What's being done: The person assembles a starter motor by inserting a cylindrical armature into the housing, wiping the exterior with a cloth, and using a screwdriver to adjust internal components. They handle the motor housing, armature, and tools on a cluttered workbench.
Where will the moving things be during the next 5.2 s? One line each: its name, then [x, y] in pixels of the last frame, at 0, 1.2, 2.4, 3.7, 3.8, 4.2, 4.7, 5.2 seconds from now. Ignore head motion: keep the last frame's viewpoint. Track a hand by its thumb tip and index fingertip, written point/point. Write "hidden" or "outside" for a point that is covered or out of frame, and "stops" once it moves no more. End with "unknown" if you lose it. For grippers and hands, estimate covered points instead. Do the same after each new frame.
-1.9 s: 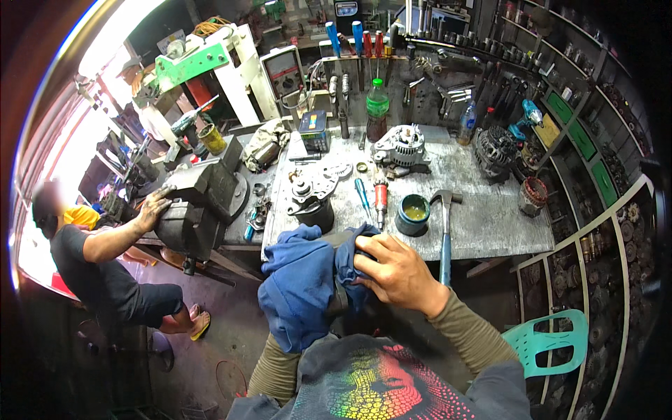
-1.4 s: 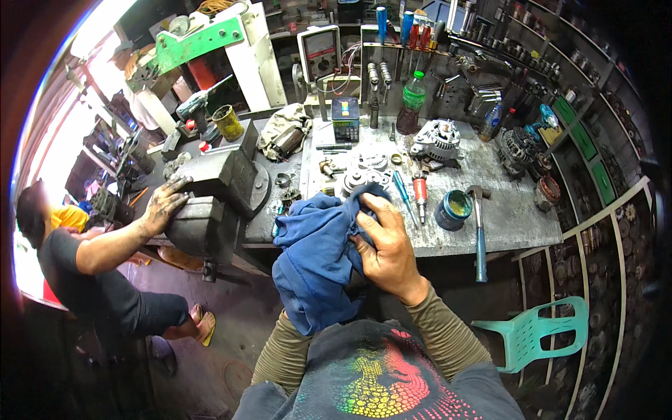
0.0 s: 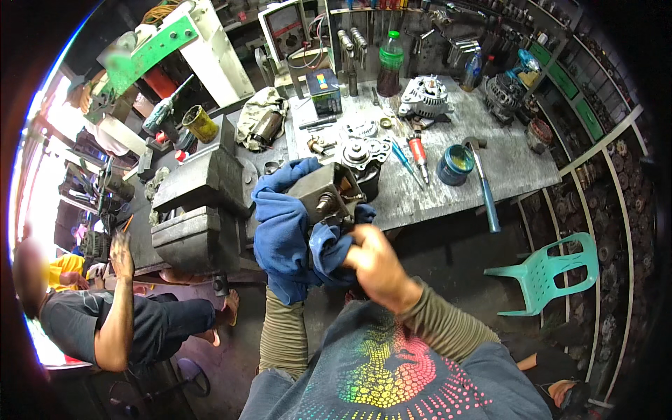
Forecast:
blue cloth: [289, 239] [303, 239] [359, 228] [337, 252] [341, 256] [339, 243] [359, 240] [373, 243]
gray metal starter housing: [326, 197] [348, 208] [378, 173] [362, 205] [360, 208] [357, 235] [361, 271] [377, 272]
left hand: [304, 202]/[304, 171] [322, 233]/[324, 209] [383, 250]/[370, 224] [375, 240]/[360, 207] [380, 238]/[350, 193] [386, 260]/[372, 236] [372, 258]/[359, 216] [376, 251]/[374, 231]
right hand: [325, 269]/[322, 260] [347, 272]/[336, 259] [392, 162]/[390, 157] [339, 214]/[362, 202] [394, 155]/[377, 180] [355, 242]/[364, 244] [373, 238]/[358, 196] [390, 241]/[384, 218]

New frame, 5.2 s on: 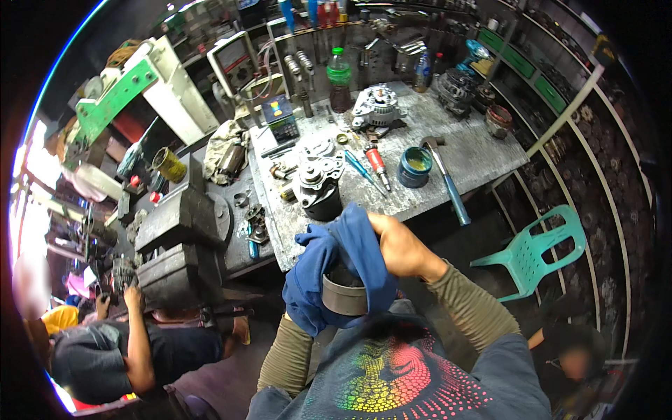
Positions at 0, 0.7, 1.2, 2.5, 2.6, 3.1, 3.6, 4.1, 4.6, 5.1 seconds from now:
blue cloth: [336, 257] [454, 271] [537, 265] [544, 140] [544, 137] [538, 114] [526, 113] [544, 119] [546, 137] [549, 146]
gray metal starter housing: [344, 283] [465, 297] [540, 297] [549, 145] [551, 144] [545, 121] [531, 116] [535, 114] [538, 118] [545, 125]
left hand: [342, 264]/[336, 245] [472, 276]/[472, 255] [543, 266]/[547, 246] [551, 150]/[546, 139] [550, 148]/[545, 137] [535, 124]/[527, 115] [522, 120]/[512, 110] [528, 122]/[517, 113] [546, 142]/[538, 133] [561, 140]/[551, 122]
right hand: [350, 252]/[342, 232] [476, 261]/[475, 255] [555, 276]/[555, 260] [562, 149]/[560, 141] [560, 143]/[560, 136] [552, 107]/[550, 101] [540, 109]/[535, 97] [556, 116]/[541, 102] [549, 106]/[533, 101] [536, 111]/[526, 111]

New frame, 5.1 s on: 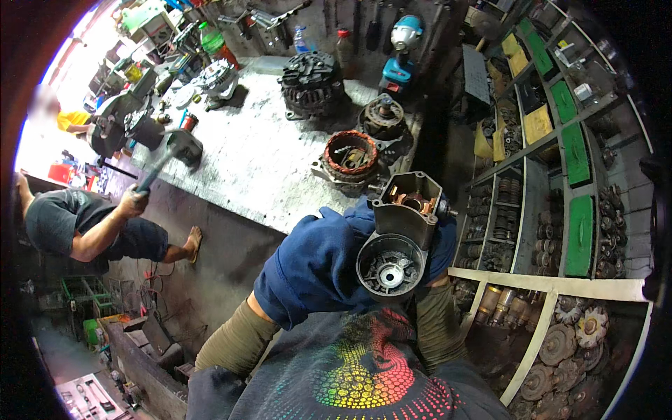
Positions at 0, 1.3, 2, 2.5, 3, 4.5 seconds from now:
blue cloth: [317, 265] [275, 243] [167, 293] [130, 222] [123, 206] [128, 190]
gray metal starter housing: [399, 233] [232, 269] [147, 281] [130, 253] [110, 213] [123, 173]
left hand: [381, 292]/[381, 233] [276, 275]/[256, 254] [168, 289]/[162, 274] [143, 258]/[139, 239] [113, 214]/[117, 198] [111, 163]/[118, 154]
right hand: [430, 196]/[413, 182] [261, 241]/[232, 220] [141, 256]/[134, 250] [102, 203]/[94, 186] [107, 202]/[108, 186] [139, 165]/[145, 158]

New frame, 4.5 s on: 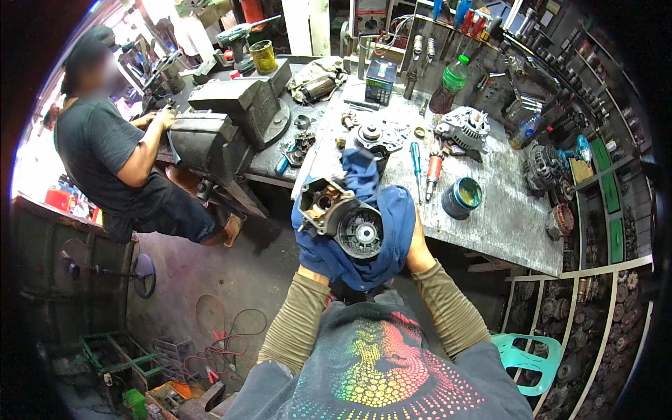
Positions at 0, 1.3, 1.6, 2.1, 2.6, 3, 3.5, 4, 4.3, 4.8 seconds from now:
blue cloth: [376, 250] [368, 257] [324, 253] [303, 259] [357, 245] [308, 258] [302, 258] [300, 253] [315, 268] [311, 249]
gray metal starter housing: [342, 218] [338, 232] [348, 228] [339, 246] [323, 242] [320, 227] [312, 218] [312, 216] [303, 218] [357, 227]
left hand: [312, 198]/[324, 184] [347, 242]/[341, 222] [358, 260]/[355, 232] [338, 248]/[325, 221] [344, 249]/[338, 224] [319, 225]/[328, 218] [313, 219]/[308, 217] [314, 220]/[312, 213] [323, 235]/[317, 213] [366, 241]/[355, 207]
right hand: [399, 211]/[385, 199] [405, 223]/[404, 214] [358, 260]/[351, 229] [369, 247]/[359, 226] [393, 211]/[376, 206] [335, 280]/[329, 248] [330, 282]/[322, 253] [324, 271]/[319, 249] [378, 288]/[370, 267] [357, 244]/[361, 194]

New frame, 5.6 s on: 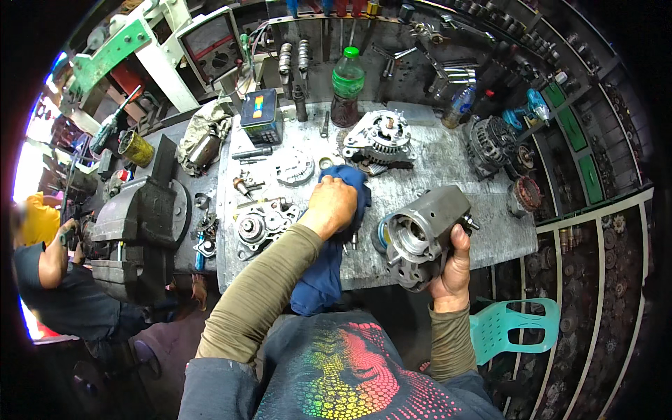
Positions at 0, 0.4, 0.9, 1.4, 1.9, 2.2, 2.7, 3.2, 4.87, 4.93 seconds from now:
blue cloth: [331, 247] [311, 275] stops
gray metal starter housing: [425, 235] [323, 201] [279, 189] [283, 210] [282, 223] [286, 225] [298, 218] [304, 217] [298, 242] [294, 242]
black motor body with silver end plate: [262, 229] [262, 229] [274, 231] [264, 236] [258, 239] [256, 241] [262, 238] hidden hidden hidden
left hand: [345, 199]/[344, 195] [242, 231]/[231, 193] [274, 256]/[254, 208] [276, 258]/[260, 211] [274, 258]/[261, 212] [274, 258]/[261, 210] [276, 259]/[263, 206] [281, 257]/[274, 201] [270, 263]/[261, 209] [268, 264]/[260, 210]
right hand: [454, 229]/[432, 206] [313, 205]/[320, 183] [253, 198]/[277, 168] [270, 237]/[274, 178] [280, 249]/[268, 187] [279, 252]/[271, 188] [283, 244]/[283, 184] [220, 172]/[232, 105] [317, 279]/[320, 267] [313, 273]/[314, 260]

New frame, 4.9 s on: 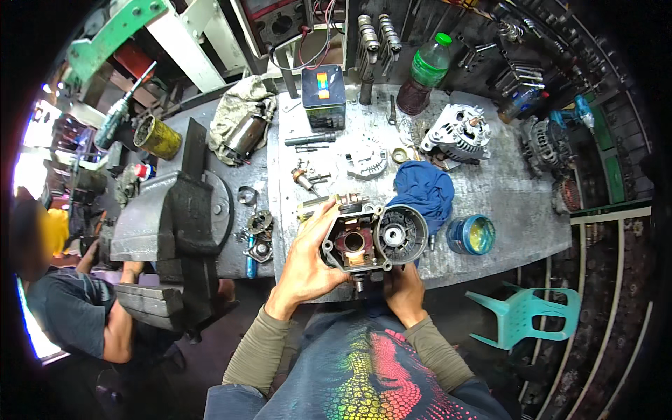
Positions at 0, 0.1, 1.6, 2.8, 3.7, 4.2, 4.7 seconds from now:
gray metal starter housing: [373, 239] [371, 239] [359, 238] [361, 253] [365, 248] stops
black motor body with silver end plate: hidden hidden hidden [363, 225] [345, 234] [337, 237] [337, 237]
left hand: [358, 270]/[346, 208] [357, 272]/[344, 210] [352, 266]/[345, 229] [339, 267]/[337, 225] [329, 266]/[319, 236] [299, 337]/[302, 350] [290, 341]/[289, 341]
right hand: [389, 276]/[394, 264] [387, 270]/[388, 258] [405, 220]/[406, 213] [389, 252]/[389, 246] [416, 271]/[411, 248] [418, 342]/[414, 342] [419, 340]/[419, 340]

